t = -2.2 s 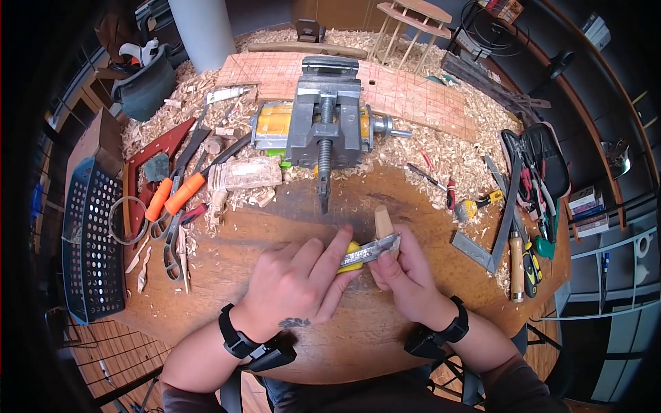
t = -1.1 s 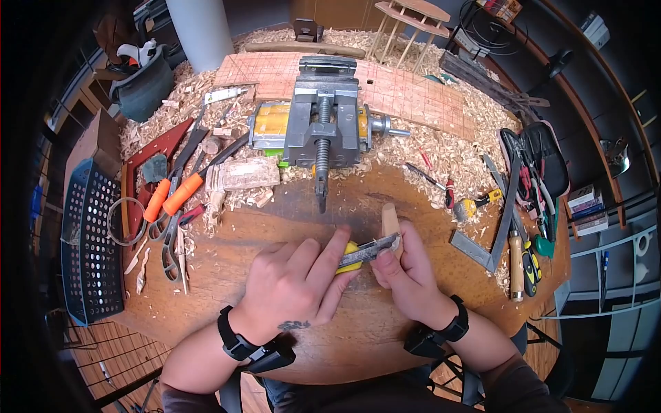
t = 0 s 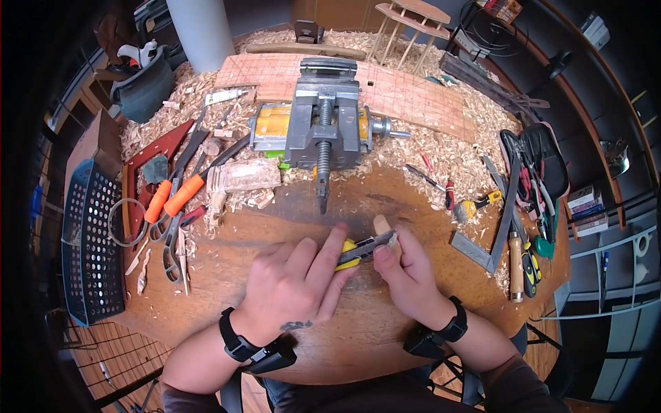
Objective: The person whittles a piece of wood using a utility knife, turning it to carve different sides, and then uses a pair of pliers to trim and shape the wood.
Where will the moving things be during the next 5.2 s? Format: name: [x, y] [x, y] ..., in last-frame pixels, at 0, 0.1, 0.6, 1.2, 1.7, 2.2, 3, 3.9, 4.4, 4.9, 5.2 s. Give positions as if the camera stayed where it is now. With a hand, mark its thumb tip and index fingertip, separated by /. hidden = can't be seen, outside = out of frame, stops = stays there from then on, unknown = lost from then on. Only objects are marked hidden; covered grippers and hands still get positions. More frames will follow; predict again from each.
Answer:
yellow and black utility knife: [347, 255] [346, 255] [342, 250] [349, 258] [347, 254] [347, 255] [329, 237] [317, 242] [341, 248] [341, 247] [338, 255]
small tapered piece of wood: [386, 232] [387, 234] [378, 229] [381, 233] [384, 236] [382, 232] [402, 210] [407, 209] [392, 231] stops
left hand: [344, 269]/[341, 227] [344, 268]/[339, 226] [343, 264]/[332, 222] [344, 273]/[340, 233] [346, 266]/[335, 228] [348, 269]/[335, 232] [332, 248]/[314, 246] [312, 251]/[317, 231] [352, 256]/[344, 234] [353, 262]/[368, 237] [352, 269]/[368, 250]
right hand: [371, 249]/[372, 250] [370, 248]/[374, 251] [370, 249]/[370, 251] [374, 254]/[360, 242] [369, 247]/[367, 256] [373, 249]/[361, 248] [395, 219]/[397, 203] [414, 212]/[420, 177] [394, 229]/[395, 192] [391, 239]/[393, 191] [391, 241]/[393, 192]

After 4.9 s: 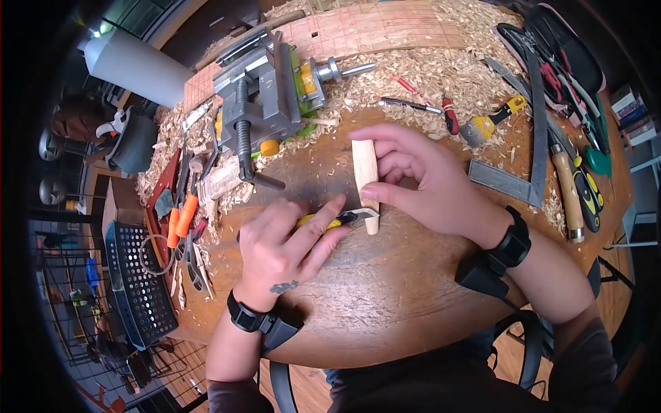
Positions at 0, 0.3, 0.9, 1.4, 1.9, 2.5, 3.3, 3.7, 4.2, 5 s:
yellow and black utility knife: [312, 220] [316, 228] [312, 223] [323, 238] [314, 224] [318, 229] [332, 239] [323, 228] [336, 237] [339, 241]
left hand: [337, 232]/[339, 201] [341, 240]/[346, 215] [340, 231]/[340, 204] [345, 247]/[350, 223] [339, 231]/[339, 205] [344, 235]/[343, 213] [349, 243]/[352, 220] [345, 233]/[347, 206] [353, 243]/[358, 218] [357, 245]/[361, 220]

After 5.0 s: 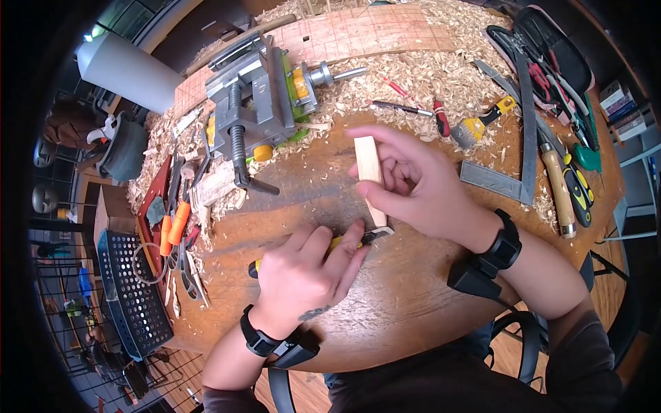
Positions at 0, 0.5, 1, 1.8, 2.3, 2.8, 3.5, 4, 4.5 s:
yellow and black utility knife: [335, 245] [329, 242] [320, 230] [328, 238] [325, 235] [319, 229] [326, 237] [326, 234] [338, 244]
left hand: [353, 248]/[356, 223] [351, 247]/[353, 223] [346, 234]/[345, 209] [353, 243]/[352, 219] [346, 241]/[348, 214] [347, 232]/[344, 207] [349, 242]/[350, 217] [347, 239]/[348, 214] [357, 249]/[361, 225]

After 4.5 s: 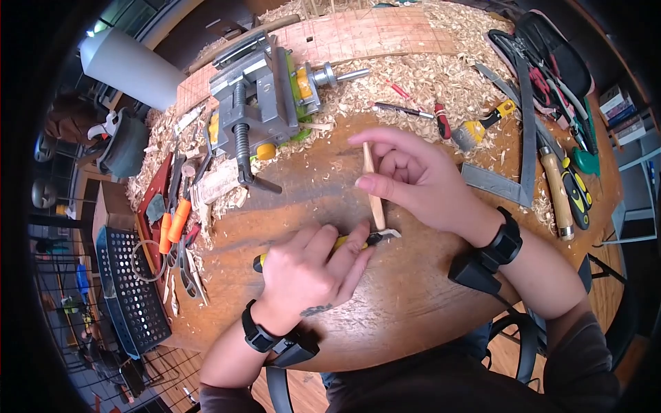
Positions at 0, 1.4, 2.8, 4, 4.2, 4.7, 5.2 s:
yellow and black utility knife: [339, 244] [328, 233] [328, 232] [328, 231] [340, 241] [331, 232] [331, 232]
left hand: [357, 249]/[362, 225] [349, 239]/[350, 213] [355, 237]/[351, 214] [352, 234]/[353, 210] [355, 245]/[360, 220] [353, 236]/[355, 211] [356, 237]/[356, 214]
right hand: [360, 190]/[347, 144] [360, 185]/[353, 146] [364, 187]/[352, 144] [358, 179]/[379, 184] stops

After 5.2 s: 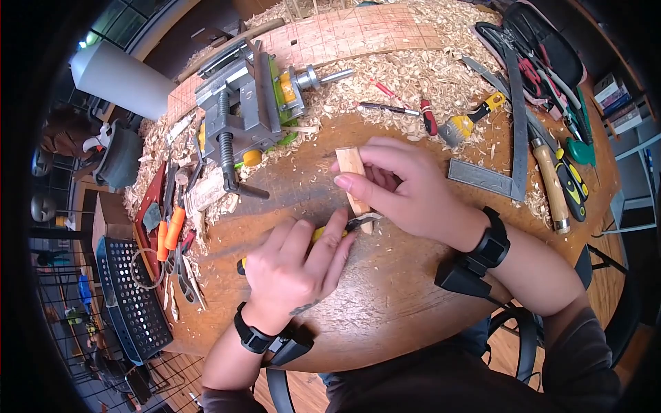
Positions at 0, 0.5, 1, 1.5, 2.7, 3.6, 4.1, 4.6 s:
yellow and black utility knife: [318, 234] [323, 244] [320, 241] [320, 238] [325, 240] [293, 228] [281, 224] [279, 226]
small tapered piece of wood: [355, 189] [359, 185] [353, 187] [354, 185] [359, 183] [349, 171] [387, 233] [392, 227]
left hand: [344, 239]/[342, 215] [342, 247]/[343, 225] [343, 245]/[342, 222] [343, 244]/[342, 220] [346, 244]/[342, 225] [302, 225]/[293, 209] [292, 220]/[283, 205] [291, 223]/[281, 206]
right hand: [341, 184]/[364, 184] [345, 182]/[334, 153] [339, 182]/[319, 149] [339, 177]/[321, 154] [341, 169]/[327, 148] [360, 153]/[351, 135] [416, 206]/[417, 196] [409, 229]/[398, 212]

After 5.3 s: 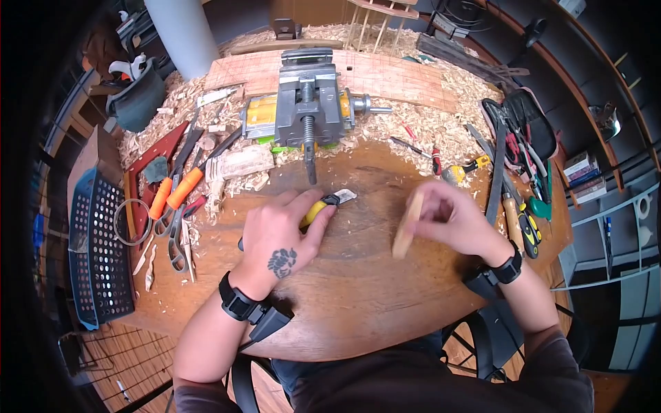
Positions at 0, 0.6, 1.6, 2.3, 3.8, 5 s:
yellow and black utility knife: [315, 211] [307, 204] [314, 209] [324, 216] [326, 222] [334, 232]
small tapered piece of wood: [408, 225] [370, 193] [379, 189] [379, 188] [384, 194] [388, 198]
left hand: [328, 210]/[319, 195] [320, 204]/[313, 190] [327, 208]/[317, 193] [334, 220]/[329, 198] [331, 226]/[326, 207] [343, 235]/[335, 211]
right hand: [413, 219]/[413, 189] [375, 199]/[377, 171] [379, 184]/[377, 162] [378, 182]/[371, 159] [373, 191]/[371, 170] [376, 186]/[371, 180]

